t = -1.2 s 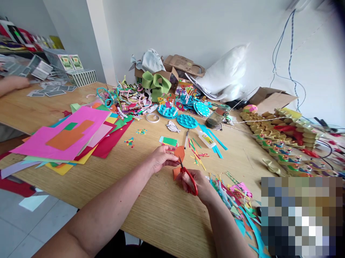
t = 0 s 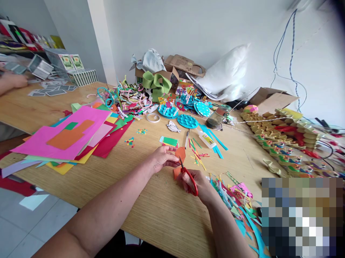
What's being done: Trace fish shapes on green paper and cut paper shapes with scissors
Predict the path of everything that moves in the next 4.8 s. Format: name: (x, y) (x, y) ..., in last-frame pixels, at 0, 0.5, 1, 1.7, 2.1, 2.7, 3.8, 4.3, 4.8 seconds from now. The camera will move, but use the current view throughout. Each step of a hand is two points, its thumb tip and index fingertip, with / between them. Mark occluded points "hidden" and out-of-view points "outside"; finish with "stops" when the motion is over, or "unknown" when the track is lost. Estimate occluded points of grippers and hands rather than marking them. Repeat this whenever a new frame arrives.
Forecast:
small orange paper cutout: (180, 153) (180, 154) (177, 156) (177, 155) (176, 157) stops
left hand: (179, 160)/(177, 150) (180, 160)/(177, 150) (179, 153)/(176, 147) (179, 158)/(177, 149) (180, 160)/(178, 150) (183, 159)/(180, 149) (181, 160)/(175, 151) stops
right hand: (179, 175)/(180, 183) (179, 175)/(184, 184) (177, 178)/(185, 188) (185, 171)/(179, 181) (184, 173)/(182, 183) (186, 171)/(181, 181) stops

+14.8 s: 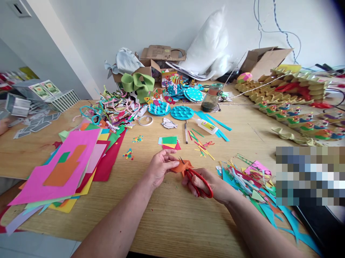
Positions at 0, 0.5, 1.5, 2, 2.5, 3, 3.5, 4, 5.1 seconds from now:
right hand: (190, 177)/(187, 187) (191, 176)/(186, 187) (189, 178)/(191, 188) (190, 180)/(193, 189) (189, 179)/(194, 189) (189, 180)/(193, 189) (189, 181)/(189, 188) (189, 181)/(189, 189) (188, 185)/(189, 189)

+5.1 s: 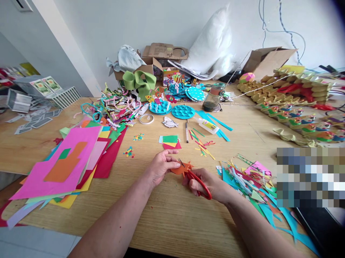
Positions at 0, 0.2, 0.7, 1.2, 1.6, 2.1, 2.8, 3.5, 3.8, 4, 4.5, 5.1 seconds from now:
small orange paper cutout: (181, 168) (181, 168) (181, 169) (180, 169) (180, 168) (180, 169) (179, 167) (178, 167) (178, 167) (178, 167) (176, 164) (175, 163)

